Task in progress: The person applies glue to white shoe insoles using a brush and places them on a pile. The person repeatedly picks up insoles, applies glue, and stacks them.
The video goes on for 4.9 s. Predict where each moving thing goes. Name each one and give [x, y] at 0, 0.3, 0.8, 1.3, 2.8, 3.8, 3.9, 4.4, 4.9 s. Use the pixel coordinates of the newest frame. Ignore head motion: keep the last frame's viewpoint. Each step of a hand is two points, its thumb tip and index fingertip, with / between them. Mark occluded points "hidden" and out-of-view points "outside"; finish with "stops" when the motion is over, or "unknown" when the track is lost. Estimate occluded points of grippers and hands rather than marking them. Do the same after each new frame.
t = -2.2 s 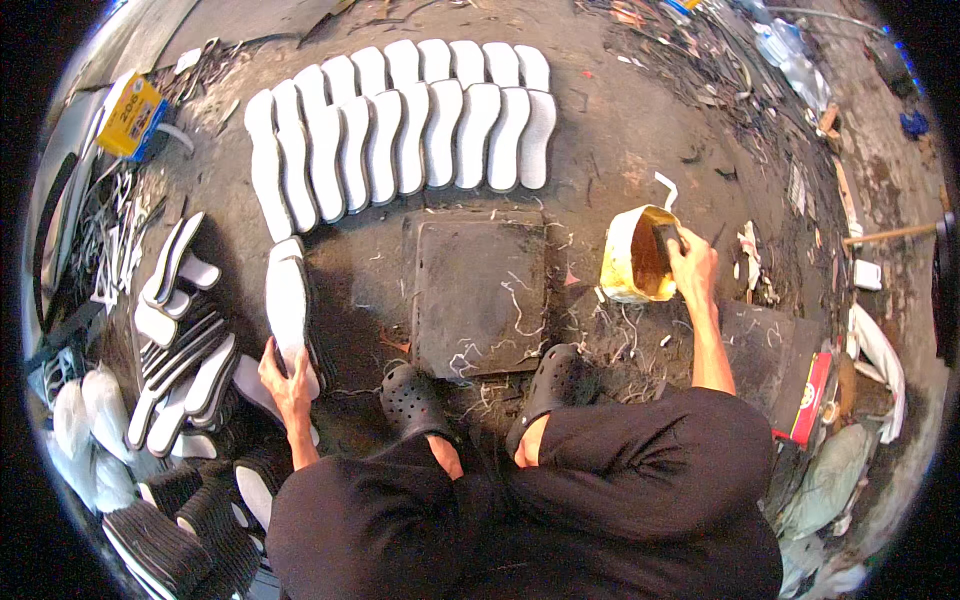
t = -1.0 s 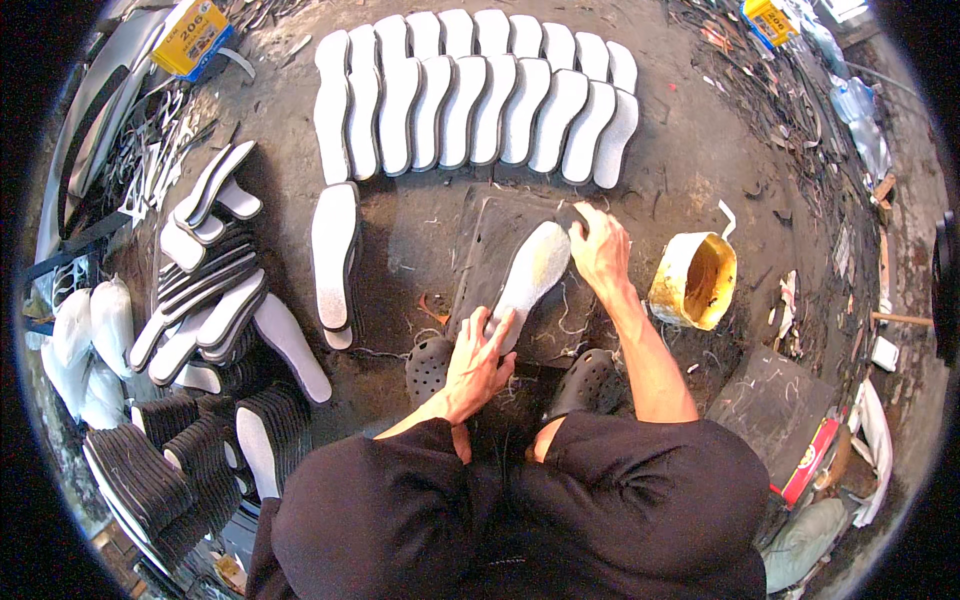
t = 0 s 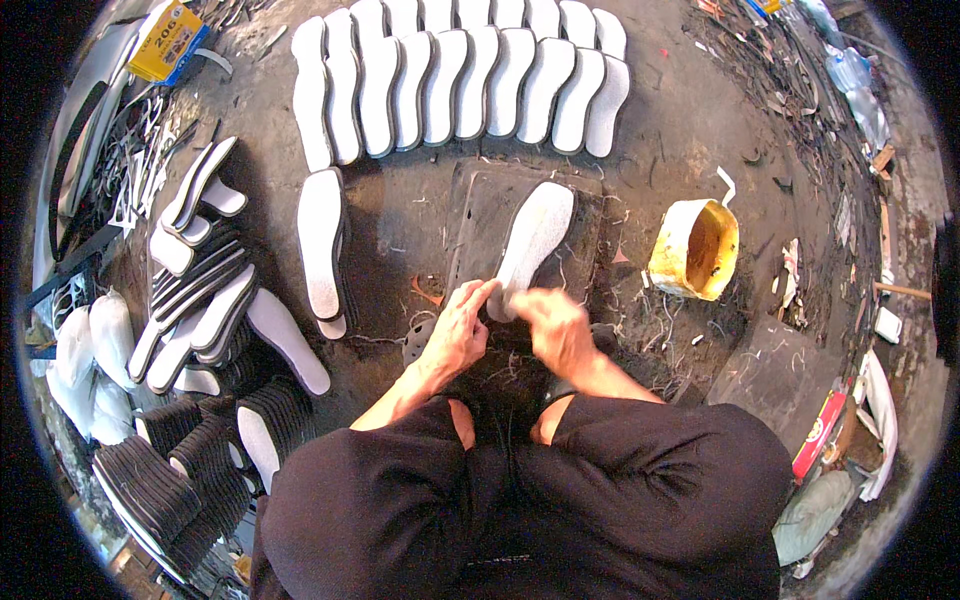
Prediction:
flat dark glue brush: [514, 304] [575, 216] [557, 186] [525, 302] [680, 217] [716, 235] [707, 241] [710, 285] [554, 236]
white insole with dark edge: [531, 244] [528, 249] [528, 248] [528, 251] [518, 217] [615, 32] stops
white insole with dark edge: [319, 240] [319, 240] [319, 240] [319, 240] [319, 240] [319, 240] [319, 227] [318, 239] [521, 264]
left hand: [477, 325]/[494, 280] [497, 331]/[493, 280] [499, 329]/[495, 280] [435, 305]/[424, 279] [513, 300]/[472, 234] [396, 200]/[360, 163] [341, 258]/[293, 229] [336, 285]/[292, 264] [521, 336]/[513, 278]
right hand: [538, 316]/[520, 301] [576, 225]/[577, 210] [558, 195]/[542, 177] [541, 311]/[531, 290] [686, 222]/[689, 203] [714, 237]/[719, 229] [712, 238]/[722, 229] [726, 281]/[719, 261] [559, 224]/[568, 212]

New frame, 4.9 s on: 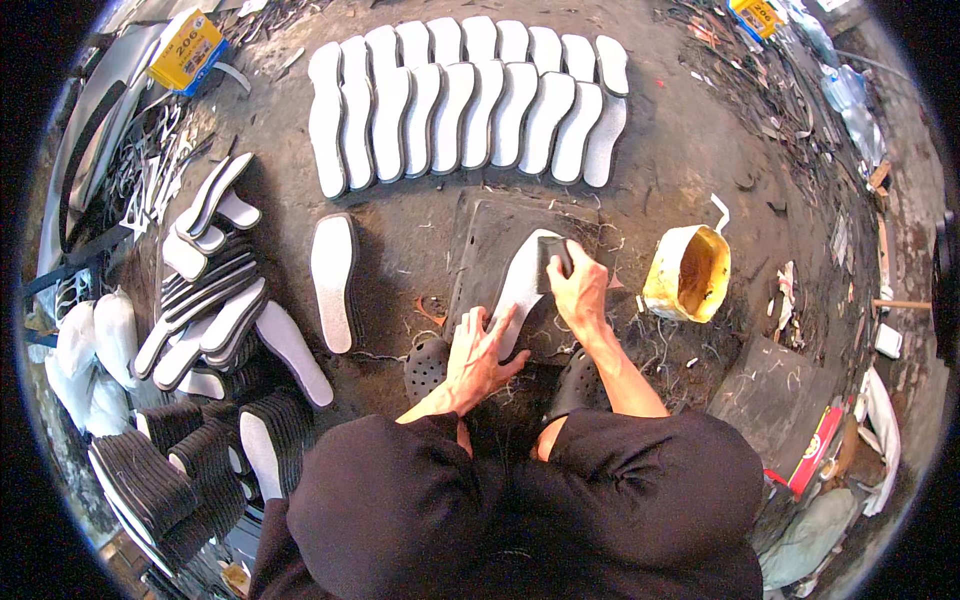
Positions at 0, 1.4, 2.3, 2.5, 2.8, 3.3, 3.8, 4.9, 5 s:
flat dark glue brush: [552, 262] [565, 220] [641, 272] [714, 284] [708, 322] [723, 268] [710, 315] [559, 247] [544, 278]
white insole with dark edge: [521, 288] [531, 273] [537, 272] [536, 256] [571, 56] [588, 56] stops
white insole with dark edge: [331, 280] [331, 280] [331, 280] [331, 280] [331, 280] [331, 280] [324, 277] [525, 282] [525, 279]
left hand: [519, 357]/[513, 302] [507, 348]/[501, 303] [516, 341]/[498, 281] [529, 324]/[500, 258] [590, 105]/[543, 60] [519, 145]/[484, 112] [337, 318]/[297, 298] [512, 357]/[509, 303] [514, 355]/[510, 300]
right hand: [556, 251]/[566, 240] [563, 228]/[560, 214] [648, 281]/[648, 263] [709, 298]/[714, 278] [710, 324]/[714, 307] [722, 269]/[728, 260] [713, 310]/[710, 306] [569, 268]/[553, 246] [565, 281]/[551, 261]

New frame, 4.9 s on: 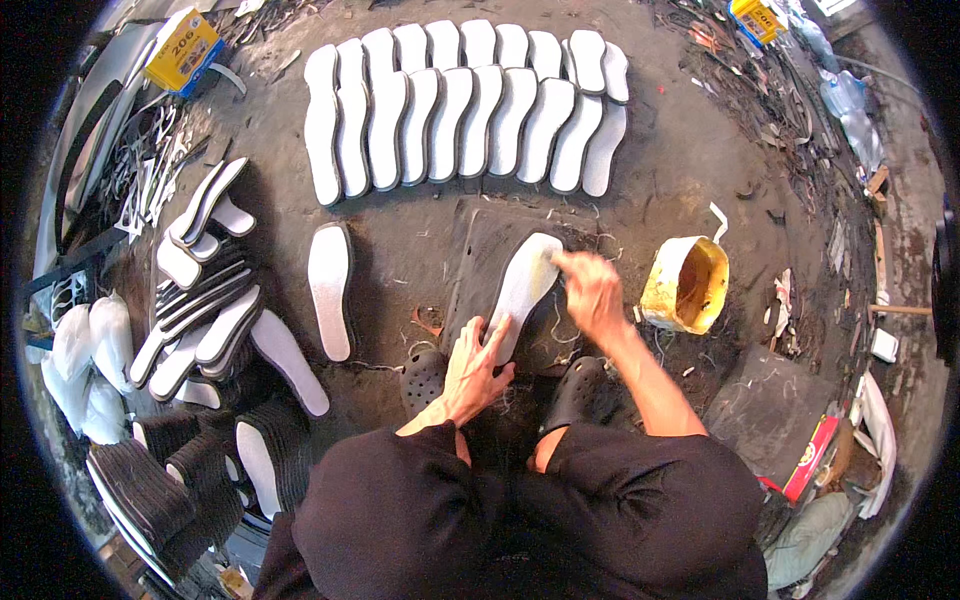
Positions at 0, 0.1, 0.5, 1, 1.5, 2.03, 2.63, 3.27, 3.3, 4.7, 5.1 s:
flat dark glue brush: [557, 258] [541, 289] [521, 317] [501, 269] [489, 361] [689, 332] [711, 327] [680, 349] [672, 351] [572, 243] [565, 272]
white insole with dark edge: [522, 292] [522, 290] [529, 282] [526, 286] [530, 287] [532, 215] [559, 54] stops
white insole with dark edge: [329, 289] [329, 289] [329, 289] [329, 289] [329, 289] [329, 289] [329, 289] [328, 276] [341, 259] [533, 283] [533, 284]
left hand: [508, 368]/[506, 314] [510, 366]/[507, 311] [496, 364]/[498, 313] [504, 363]/[497, 314] [449, 327]/[449, 301] [525, 292]/[475, 228] [566, 106]/[518, 73] [352, 321]/[310, 306] [370, 314]/[328, 296] [509, 358]/[508, 306] [498, 359]/[498, 309]
right hand: [567, 279]/[550, 257] [562, 292]/[549, 272] [544, 333]/[531, 316] [518, 271]/[502, 265] [511, 367]/[493, 352] [686, 343]/[691, 323] [718, 330]/[725, 320] [708, 330]/[705, 324] [692, 337]/[688, 327] [583, 260]/[572, 245] [567, 281]/[565, 262]

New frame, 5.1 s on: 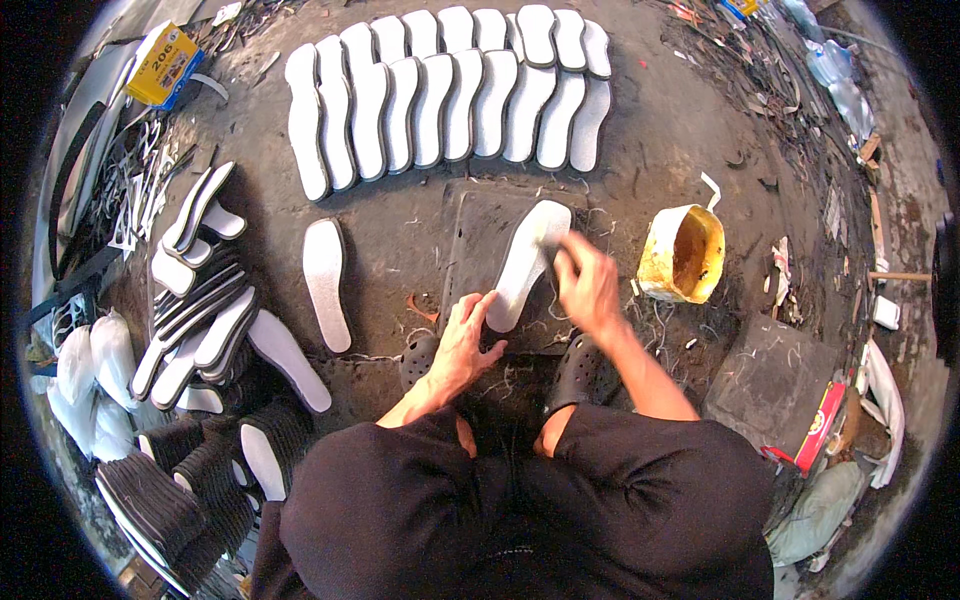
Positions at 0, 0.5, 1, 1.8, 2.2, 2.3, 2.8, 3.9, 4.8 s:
flat dark glue brush: [558, 249] [554, 210] [596, 258] [699, 312] [696, 244] [694, 247] [703, 301] [535, 223] [535, 200]
white insole with dark edge: [526, 262] [525, 265] [529, 264] [506, 27] stops
white insole with dark edge: [326, 282] [326, 282] [326, 282] [326, 282] [326, 282] [323, 283] [314, 282] [508, 277] [510, 265]
left hand: [497, 341]/[494, 291] [501, 341]/[495, 293] [505, 332]/[488, 282] [523, 57]/[479, 30] [366, 278]/[323, 257] [354, 317]/[305, 299] [339, 324]/[299, 310] [505, 363]/[500, 300] [495, 348]/[493, 294]
right hand: [561, 258]/[558, 239] [557, 222]/[542, 206] [605, 272]/[607, 254] [704, 312]/[709, 297] [695, 251]/[702, 241] [697, 250]/[704, 243] [717, 297]/[708, 274] [547, 242]/[527, 225] [536, 205]/[530, 188]

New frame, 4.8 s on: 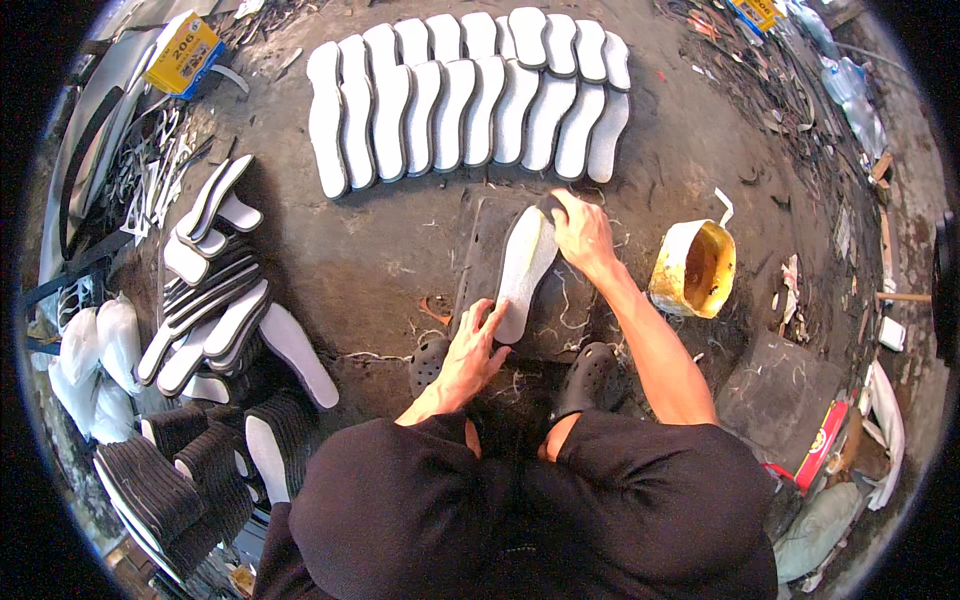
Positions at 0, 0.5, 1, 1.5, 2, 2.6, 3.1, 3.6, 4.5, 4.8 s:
flat dark glue brush: [552, 208] [528, 232] [620, 273] [698, 327] [704, 320] [701, 274] [726, 295] [728, 291] [721, 272] [726, 275]
white insole with dark edge: [523, 271] [522, 274] [525, 273] [477, 65] [497, 33] stops
small bunch of white insoles: [216, 196] [216, 196] [216, 196] [216, 196] [216, 196] [219, 193] [231, 186] [240, 177] [357, 257] [360, 265]
left hand: [505, 354]/[505, 300] [501, 351]/[503, 303] [510, 338]/[489, 292] [495, 127]/[446, 93] [483, 105]/[452, 87] [201, 193]/[173, 217] [239, 201]/[209, 184] [260, 198]/[231, 181] [371, 281]/[319, 258] [231, 201]/[168, 229]
right hand: [553, 214]/[547, 196] [543, 244]/[524, 233] [626, 289]/[627, 271] [701, 328]/[705, 311] [709, 319]/[718, 310] [709, 274]/[723, 259] [730, 292]/[743, 282] [731, 287]/[747, 276] [725, 267]/[741, 257] [731, 269]/[748, 261]

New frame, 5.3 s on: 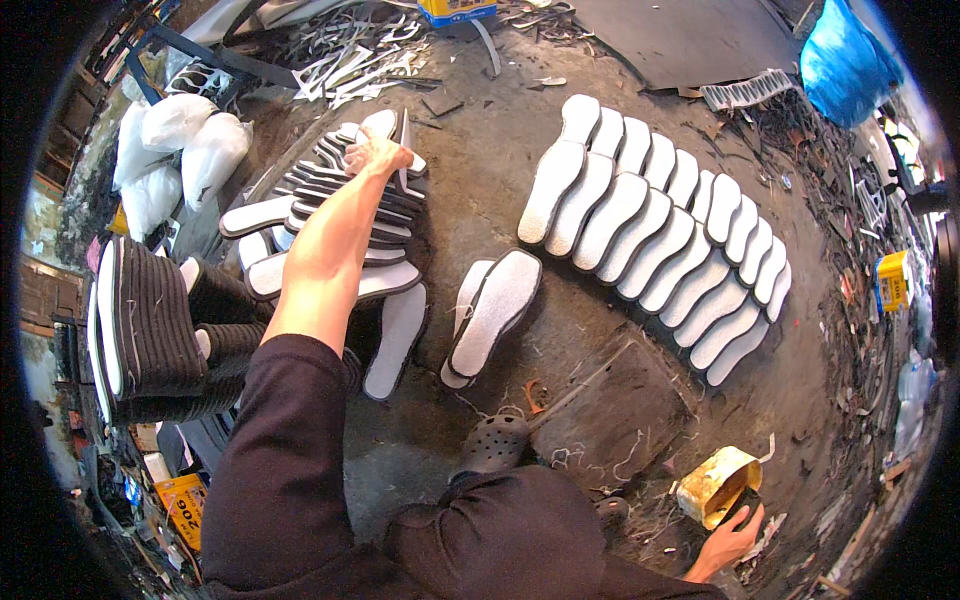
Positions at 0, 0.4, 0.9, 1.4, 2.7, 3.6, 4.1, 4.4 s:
flat dark glue brush: [744, 507] [744, 508] [752, 510] [730, 484] [667, 392] [672, 412] [664, 391] [569, 453]
white insole with dark edge: [403, 147] [475, 214] [511, 307] [631, 424] [622, 427] [627, 424] stops
white insole with dark edge: [375, 133] [454, 214] [474, 266] [491, 310] stops
left hand: [406, 160]/[355, 130] [483, 246]/[465, 221] [475, 343]/[454, 283] [577, 452]/[607, 409] [558, 473]/[592, 438] [555, 463]/[584, 424] [562, 458]/[586, 424] [549, 420]/[561, 394]
right hand: [751, 506]/[764, 507] [750, 508]/[763, 508] [753, 509]/[766, 505] [738, 484]/[746, 481] [669, 411]/[662, 392] [668, 416]/[675, 404] [663, 408]/[660, 386] [582, 468]/[581, 450]

